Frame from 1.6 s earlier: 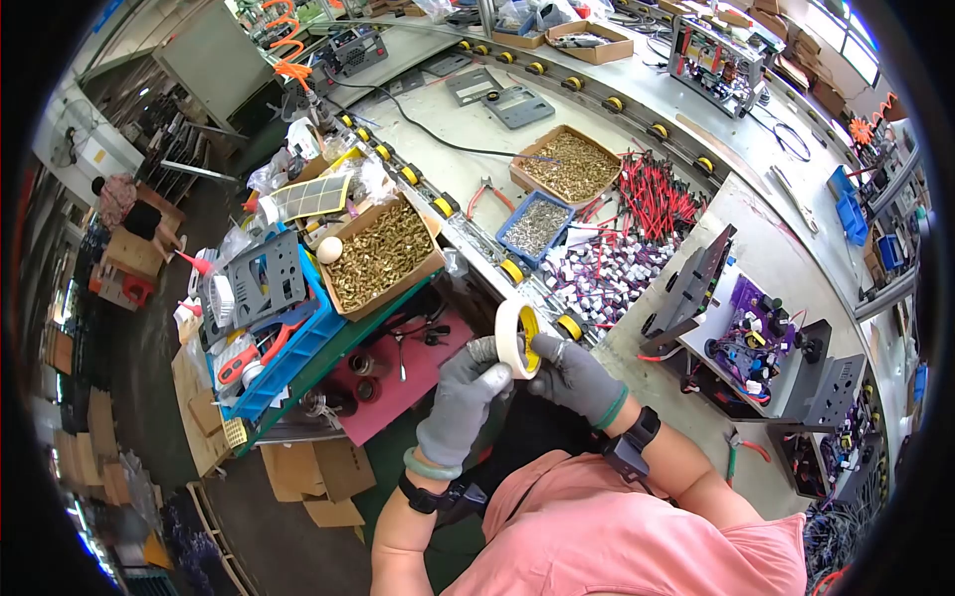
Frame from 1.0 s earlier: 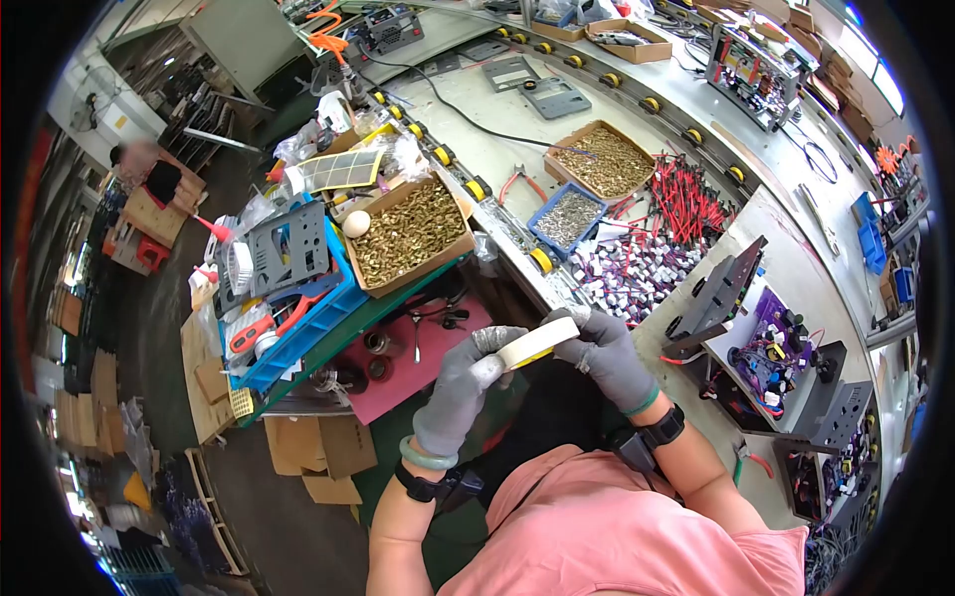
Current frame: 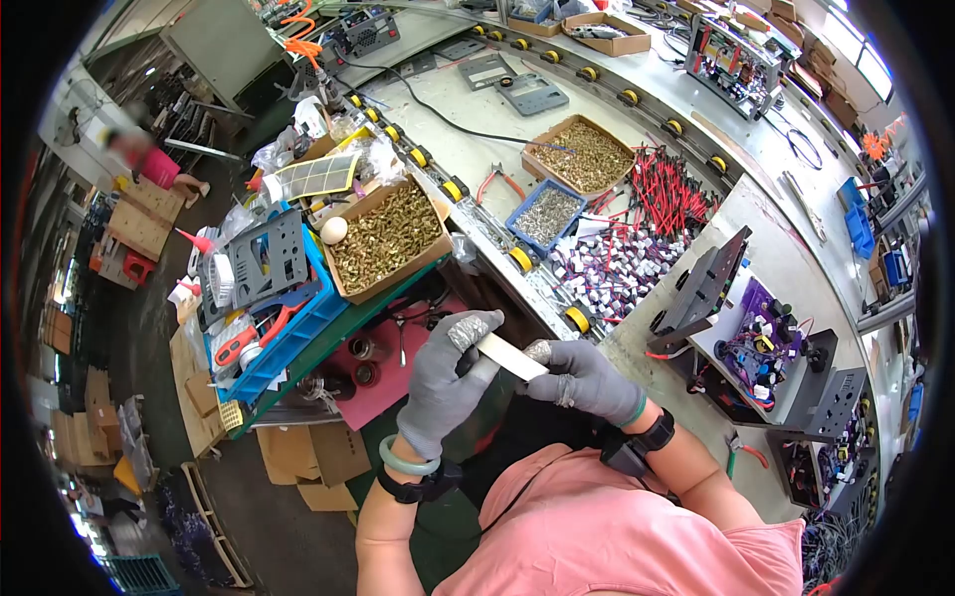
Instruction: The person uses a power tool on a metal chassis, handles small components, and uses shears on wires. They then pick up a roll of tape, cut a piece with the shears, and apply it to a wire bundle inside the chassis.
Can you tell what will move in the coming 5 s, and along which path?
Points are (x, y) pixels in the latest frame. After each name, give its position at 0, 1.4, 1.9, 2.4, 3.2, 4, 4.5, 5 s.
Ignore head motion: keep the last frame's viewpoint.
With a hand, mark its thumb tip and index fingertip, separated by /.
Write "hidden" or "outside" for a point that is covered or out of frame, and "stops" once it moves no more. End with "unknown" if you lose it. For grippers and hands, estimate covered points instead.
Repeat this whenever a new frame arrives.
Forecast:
roll of masking tape with yellow core: (512, 359) (477, 380) (489, 348) (467, 349) (452, 368) (450, 372) (447, 374) (459, 376)
left hand: (492, 355)/(495, 317) (467, 359)/(468, 332) (462, 379)/(458, 352) (461, 386)/(442, 371) (450, 403)/(420, 377) (453, 409)/(431, 390) (459, 407)/(444, 375) (463, 405)/(449, 375)
right hand: (527, 388)/(514, 372) (496, 406)/(494, 366) (488, 402)/(493, 373) (482, 396)/(471, 380) (461, 404)/(456, 386) (470, 404)/(474, 397) (468, 406)/(475, 402) (484, 408)/(488, 406)

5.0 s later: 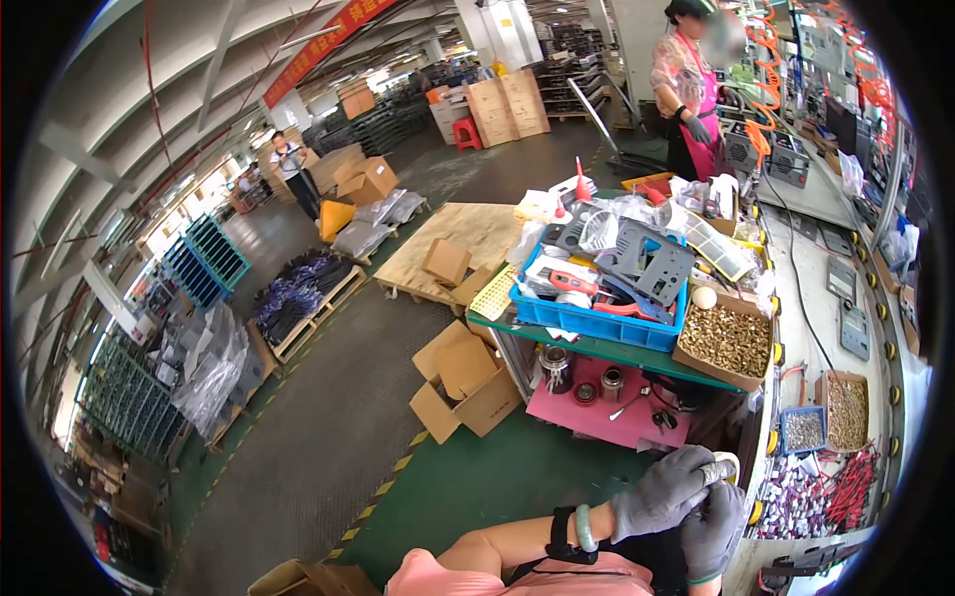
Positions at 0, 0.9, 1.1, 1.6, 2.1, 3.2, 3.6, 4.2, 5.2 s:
roll of masking tape with yellow core: (724, 469) (722, 559) (713, 592) outside outside (718, 579) (717, 572) (728, 559) (730, 536)
cutters with red and green handles: hidden hidden hidden hidden hidden outside outside outside (721, 582)
left hand: (708, 487)/(730, 463) (720, 551)/(714, 558) (720, 589)/(703, 595) outside outside outside/(706, 592) (698, 592)/(704, 584) (713, 585)/(714, 577) (716, 558)/(716, 552)
right hand: (702, 501)/(709, 503) (727, 572)/(716, 559) outside unknown

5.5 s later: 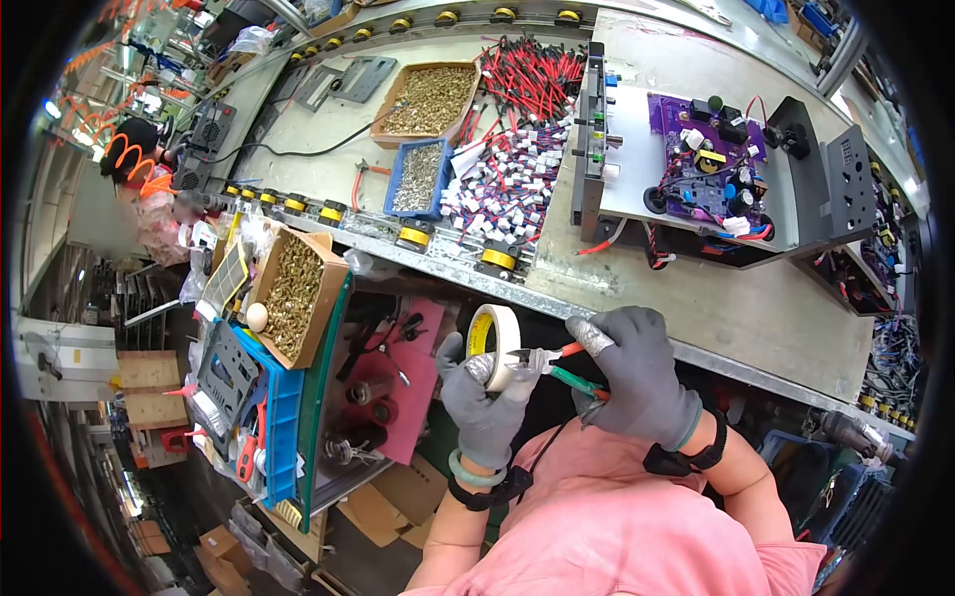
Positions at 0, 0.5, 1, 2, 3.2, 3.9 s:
roll of masking tape with yellow core: (492, 346) (497, 346) (490, 344) (627, 343) (614, 331) (653, 303)
cutters with red and green handles: (561, 364) (561, 361) (559, 359) (769, 313) stops
left hand: (530, 365)/(516, 363) (525, 364)/(516, 360) (524, 365)/(517, 356) (643, 383)/(653, 351) (582, 327)/(586, 303) (672, 339)/(669, 271)
right hand: (587, 384)/(576, 324) (587, 382)/(575, 319) (587, 380)/(574, 320) (653, 381)/(669, 354) (701, 321)/(678, 323) (687, 313)/(687, 302)

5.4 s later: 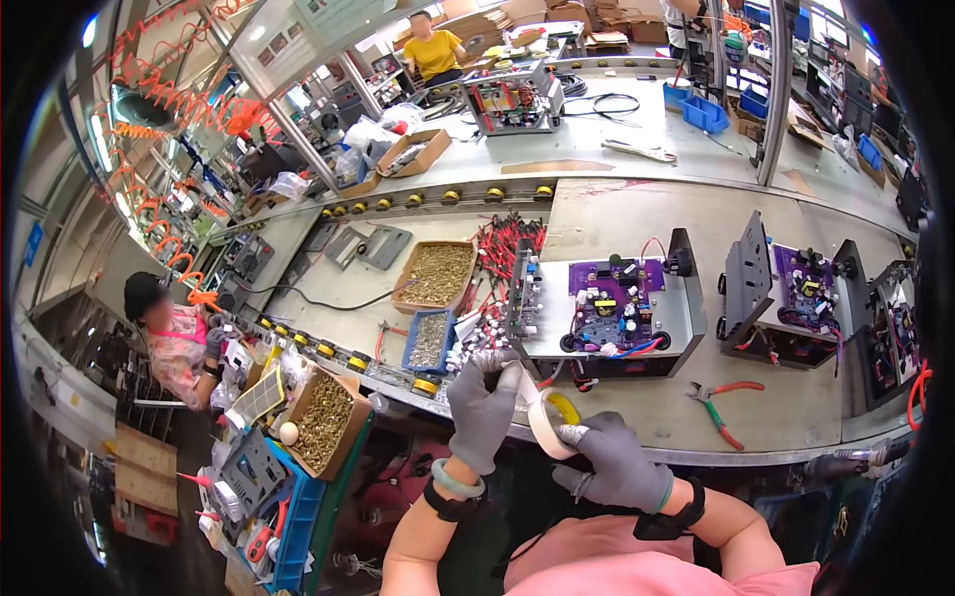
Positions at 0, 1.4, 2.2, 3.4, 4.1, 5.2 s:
roll of masking tape with yellow core: (555, 423) (557, 443) (560, 423) (570, 394) (571, 455) (525, 438)
left hand: (513, 367)/(509, 357) (535, 431)/(487, 390) (530, 433)/(543, 381) (554, 444)/(535, 427) (524, 404)/(526, 399) (528, 437)/(490, 405)
right hand: (561, 475)/(560, 440) (568, 478)/(540, 444) (574, 463)/(566, 434) (578, 443)/(575, 421) (593, 496)/(569, 461) (546, 449)/(526, 414)

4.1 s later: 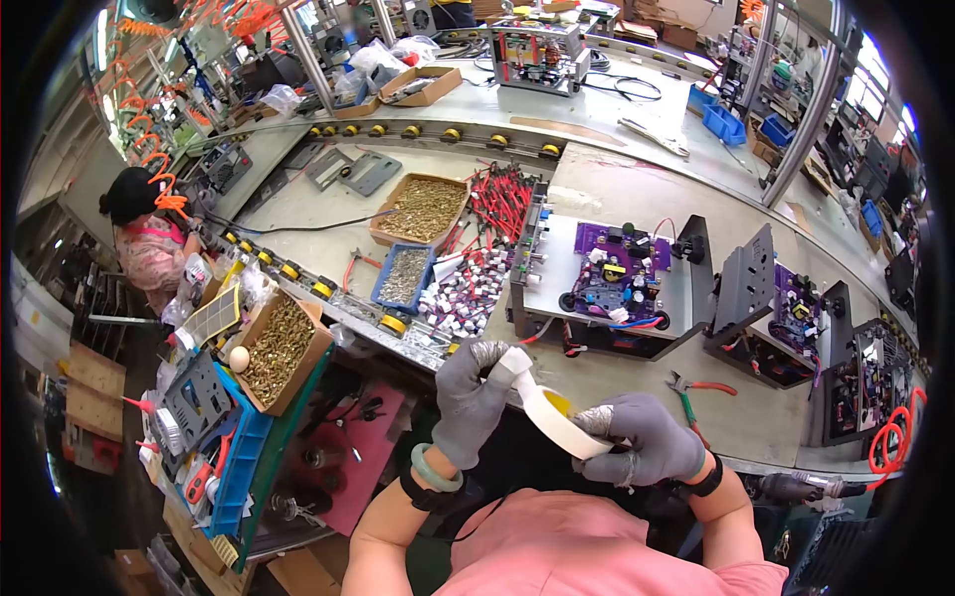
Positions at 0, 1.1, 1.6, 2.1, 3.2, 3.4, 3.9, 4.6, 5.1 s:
roll of masking tape with yellow core: (567, 423) (509, 396) (553, 408) (528, 394) (541, 426) (582, 373) (535, 429) (531, 421) (490, 379)
left hand: (519, 359)/(519, 354) (520, 396)/(482, 355) (513, 367)/(507, 358) (556, 411)/(491, 338) (507, 365)/(496, 371) (529, 387)/(515, 388) (495, 404)/(465, 386) (508, 389)/(487, 382) (541, 417)/(468, 345)
right hand: (583, 471)/(566, 430) (536, 413)/(515, 370) (571, 457)/(551, 437) (537, 390)/(513, 390) (564, 458)/(545, 454) (612, 401)/(561, 368) (559, 455)/(531, 447) (580, 432)/(527, 432) (540, 408)/(517, 392)

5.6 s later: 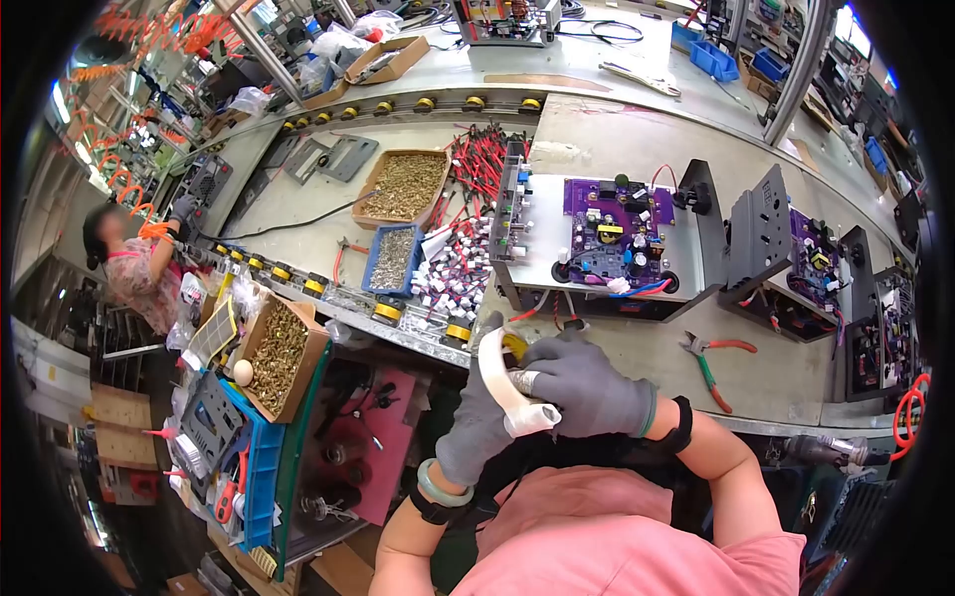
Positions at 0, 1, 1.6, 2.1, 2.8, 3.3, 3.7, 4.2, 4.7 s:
roll of masking tape with yellow core: (507, 370) (503, 416) (512, 432) (456, 522) (190, 506) (195, 512) (195, 512) hidden hidden
left hand: (560, 415)/(493, 316) (491, 351)/(499, 358) (468, 352)/(473, 359) (437, 353)/(454, 368) (322, 470)/(329, 462) (366, 457)/(358, 436) (382, 449)/(367, 406) (658, 391)/(629, 284) (705, 378)/(663, 283)
right hand: (532, 416)/(511, 388) (499, 414)/(487, 362) (503, 402)/(492, 392) (493, 444)/(483, 429) (219, 472)/(221, 463) (349, 481)/(310, 471) (377, 491)/(346, 465) (647, 457)/(635, 325) (696, 368)/(684, 314)

